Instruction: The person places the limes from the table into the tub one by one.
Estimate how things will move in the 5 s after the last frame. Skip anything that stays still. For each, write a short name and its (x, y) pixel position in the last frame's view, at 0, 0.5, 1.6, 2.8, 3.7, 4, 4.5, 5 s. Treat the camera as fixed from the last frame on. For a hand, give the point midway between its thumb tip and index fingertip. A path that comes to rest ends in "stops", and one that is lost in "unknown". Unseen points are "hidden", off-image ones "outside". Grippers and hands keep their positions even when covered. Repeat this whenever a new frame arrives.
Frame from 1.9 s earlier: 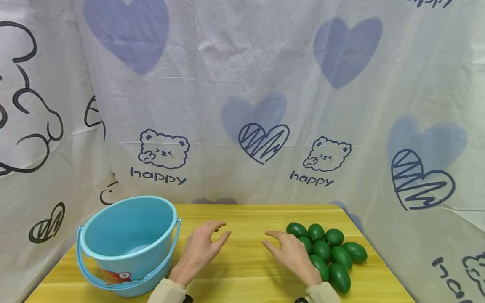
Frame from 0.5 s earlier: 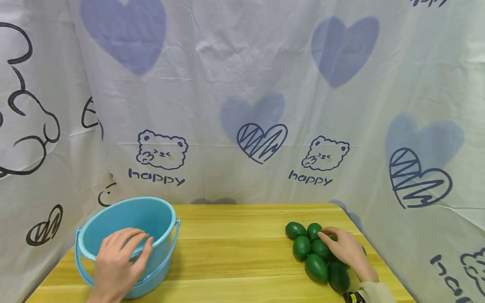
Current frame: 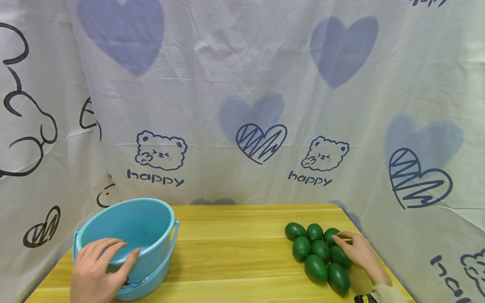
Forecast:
green lime: (351, 251) (351, 251) (352, 251) (357, 239) (328, 225) (319, 221) (291, 219) (260, 214)
left hand: (138, 244) (129, 249) (116, 256) (117, 258) stops
right hand: (327, 230) (338, 229) (342, 235) (348, 227) (313, 216) (305, 213) (280, 212) (249, 210)

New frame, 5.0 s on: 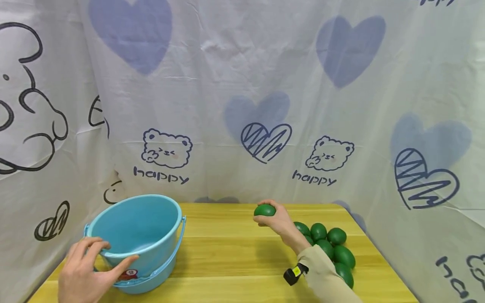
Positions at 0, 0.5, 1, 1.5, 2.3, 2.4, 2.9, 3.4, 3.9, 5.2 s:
green lime: (264, 212) (227, 222) (191, 210) (173, 215) (171, 218) (171, 219) (148, 244) stops
right hand: (254, 209) (217, 219) (183, 209) (167, 214) (164, 218) (164, 218) (164, 218) (180, 214) (208, 219) (281, 216)

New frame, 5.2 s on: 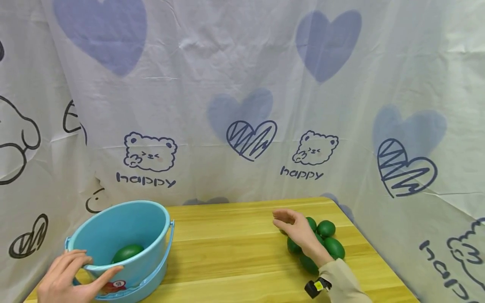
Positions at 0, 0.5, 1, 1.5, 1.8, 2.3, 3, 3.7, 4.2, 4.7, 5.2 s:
green lime: (334, 249) (334, 249) (334, 249) (334, 249) (334, 249) (334, 249) (334, 249) (345, 242) (348, 233) (337, 225) (320, 221)
right hand: (270, 213) (292, 208) (313, 207) (325, 216) (330, 222) (327, 232) (325, 236) (333, 229) (333, 223) (322, 215) (306, 211)

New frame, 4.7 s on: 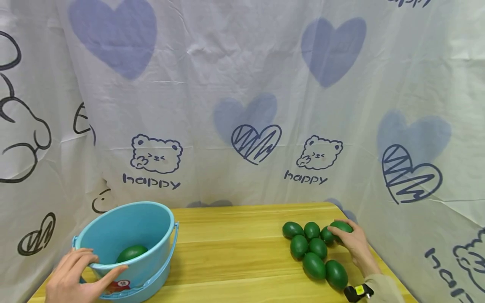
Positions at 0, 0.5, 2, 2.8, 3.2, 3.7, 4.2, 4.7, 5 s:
green lime: (341, 230) (324, 225) (273, 215) (251, 214) (234, 216) (220, 217) (211, 218) (197, 217) (188, 216)
right hand: (325, 219) (310, 215) (261, 210) (239, 211) (223, 213) (210, 215) (201, 216) (189, 216) (185, 215)

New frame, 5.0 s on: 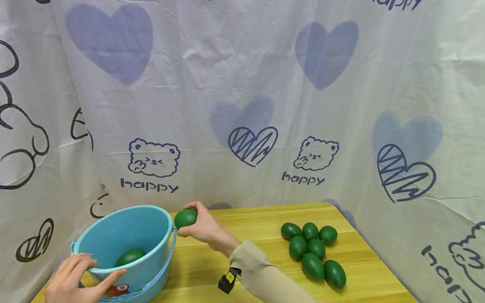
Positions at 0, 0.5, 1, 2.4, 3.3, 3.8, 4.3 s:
green lime: (186, 219) (170, 222) (164, 225) (118, 265) stops
right hand: (182, 218) (166, 220) (161, 223) (173, 220) (213, 216) (230, 214) (256, 211)

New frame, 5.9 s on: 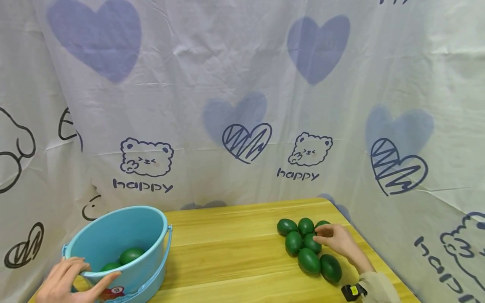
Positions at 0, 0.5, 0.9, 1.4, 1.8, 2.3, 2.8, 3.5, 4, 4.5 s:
green lime: (330, 268) (330, 268) (330, 268) (334, 267) (335, 263) (332, 247) (328, 241) (317, 239) (307, 238) (290, 238)
right hand: (308, 229) (318, 244) (317, 255) (321, 254) (322, 249) (319, 240) (315, 236) (303, 231) (292, 231) (276, 231)

